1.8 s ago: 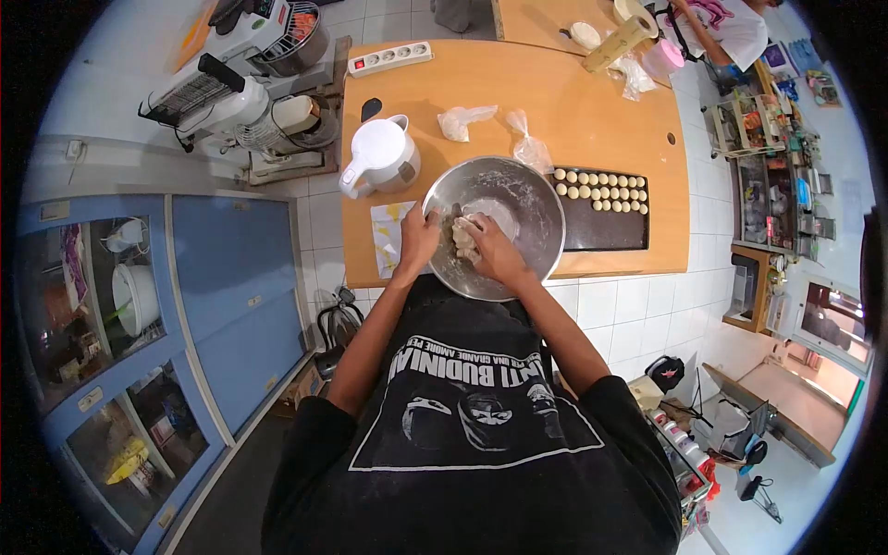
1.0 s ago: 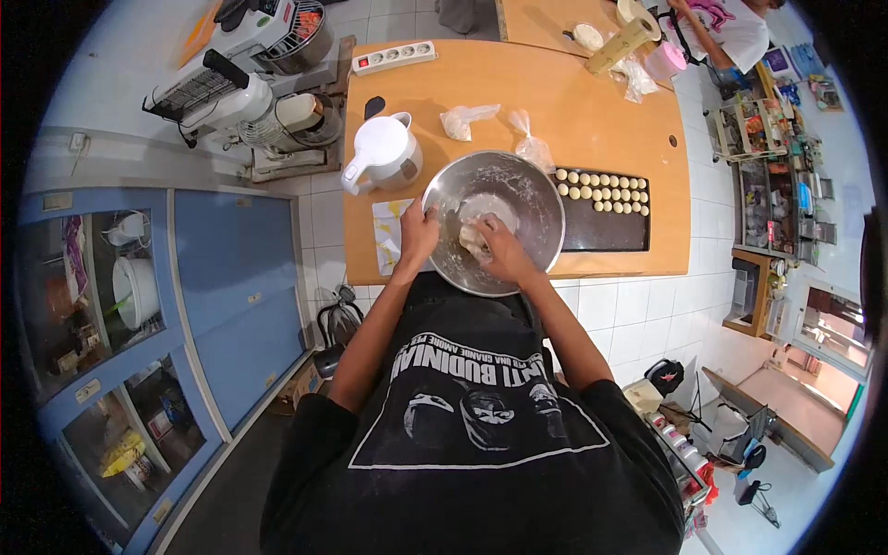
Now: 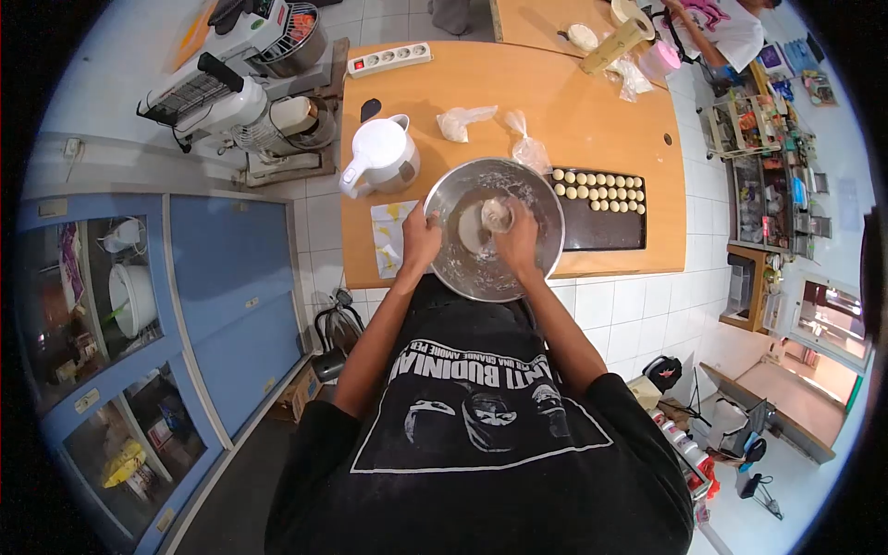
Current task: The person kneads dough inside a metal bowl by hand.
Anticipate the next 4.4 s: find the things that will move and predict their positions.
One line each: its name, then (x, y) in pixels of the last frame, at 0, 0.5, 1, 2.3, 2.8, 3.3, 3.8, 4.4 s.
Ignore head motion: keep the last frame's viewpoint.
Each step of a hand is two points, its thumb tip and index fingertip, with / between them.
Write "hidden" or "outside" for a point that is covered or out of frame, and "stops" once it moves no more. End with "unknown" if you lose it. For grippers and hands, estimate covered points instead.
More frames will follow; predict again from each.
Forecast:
lump of pale dough: (495, 215) (462, 219) (465, 225) (478, 231) (461, 248) (456, 231) (511, 207) (471, 215)
right hand: (494, 222)/(502, 204) (466, 241)/(456, 216) (475, 246)/(476, 220) (483, 240)/(488, 213) (465, 259)/(459, 239) (458, 242)/(456, 222) (512, 216)/(526, 192) (466, 244)/(461, 220)

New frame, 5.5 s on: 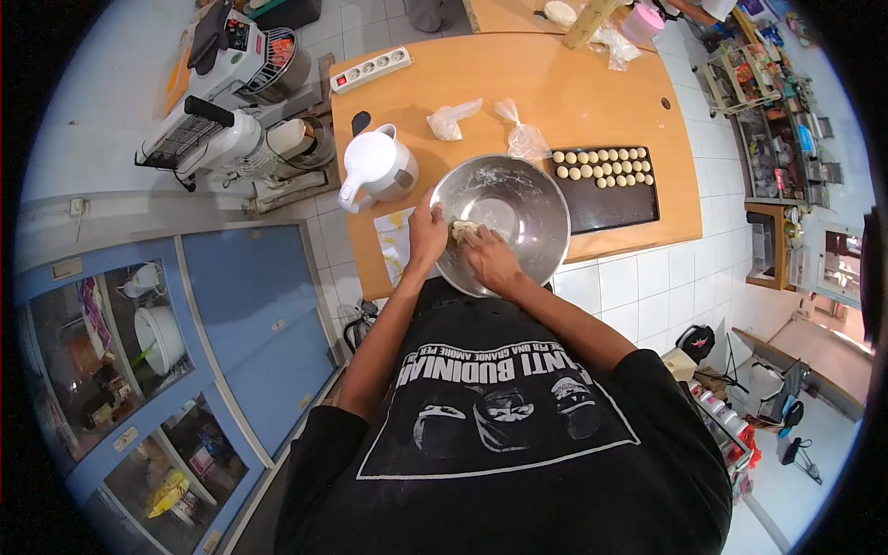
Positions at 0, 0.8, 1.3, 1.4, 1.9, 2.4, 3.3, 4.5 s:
lump of pale dough: (465, 233) (511, 218) (490, 222) (494, 211) (475, 210) (477, 216) (471, 235) (474, 250)
left hand: (439, 204)/(437, 185) (440, 207)/(436, 189) (441, 205)/(435, 187) (438, 208)/(435, 186) (435, 210)/(431, 190) (435, 208)/(429, 188) (430, 207)/(425, 191) (428, 214)/(422, 198)
right hand: (472, 259)/(464, 247) (513, 230)/(513, 196) (496, 225)/(495, 208) (498, 215)/(497, 203) (475, 233)/(469, 216) (492, 228)/(479, 202) (479, 240)/(465, 217) (479, 256)/(472, 235)

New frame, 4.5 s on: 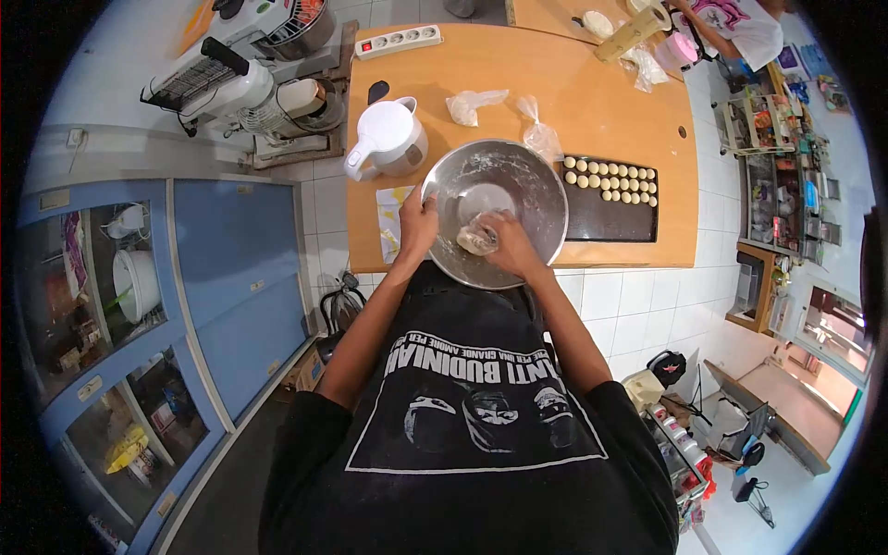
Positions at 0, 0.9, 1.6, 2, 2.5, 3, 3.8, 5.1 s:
stainless steel mixing bowl: (495, 214) (498, 214) (499, 213) (500, 213) (500, 212) (501, 211) (504, 210) (517, 208)
lump of pale dough: (476, 239) (465, 235) (475, 242) (453, 225) (462, 215) (487, 235) (518, 202) (523, 217)
left hand: (435, 194)/(431, 177) (437, 191)/(436, 173) (438, 191)/(437, 175) (441, 190)/(436, 175) (443, 190)/(439, 173) (440, 191)/(438, 174) (446, 195)/(443, 182) (454, 207)/(446, 181)
right hand: (479, 246)/(476, 223) (476, 242)/(464, 216) (471, 228)/(475, 211) (450, 227)/(456, 220) (457, 195)/(465, 206) (493, 246)/(482, 216) (525, 192)/(508, 186) (530, 225)/(519, 203)

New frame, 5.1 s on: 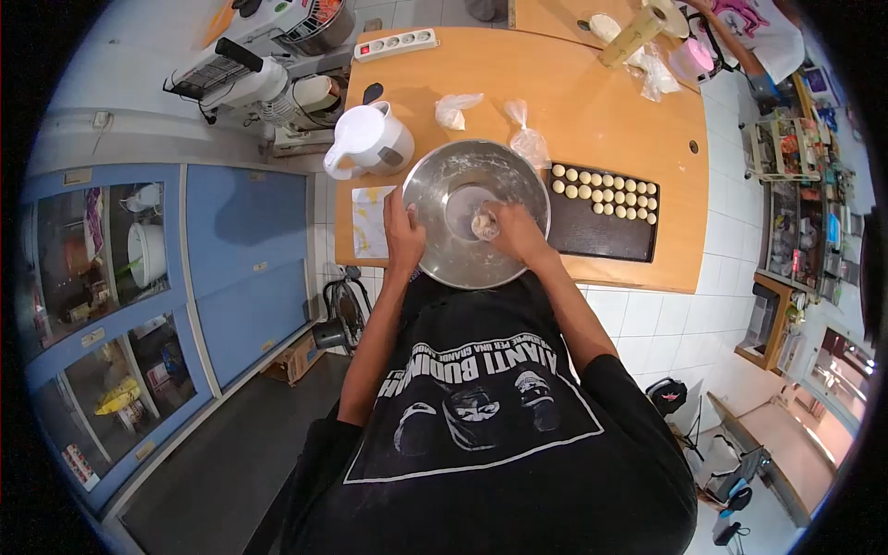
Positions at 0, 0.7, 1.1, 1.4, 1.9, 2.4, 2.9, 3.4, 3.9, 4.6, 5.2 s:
lump of pale dough: (484, 223) (482, 223) (477, 227) (470, 216) (460, 232) (472, 212) (475, 219) (461, 247) (473, 226) (472, 216) (471, 241)
right hand: (491, 233)/(481, 209) (494, 225)/(483, 206) (483, 241)/(473, 211) (480, 228)/(469, 199) (470, 241)/(454, 215) (482, 189)/(459, 191) (473, 194)/(466, 200) (454, 255)/(451, 234) (476, 203)/(460, 209) (486, 196)/(473, 195) (466, 248)/(455, 223)

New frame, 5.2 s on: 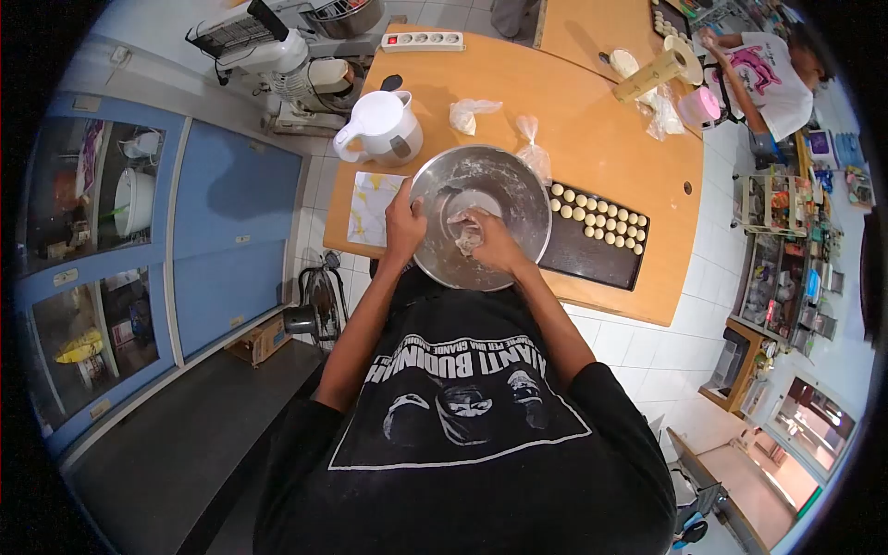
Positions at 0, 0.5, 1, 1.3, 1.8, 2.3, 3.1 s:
right hand: (463, 246)/(456, 221) (473, 253)/(458, 224) (480, 247)/(471, 219) (481, 246)/(471, 216) (483, 247)/(476, 216) stops

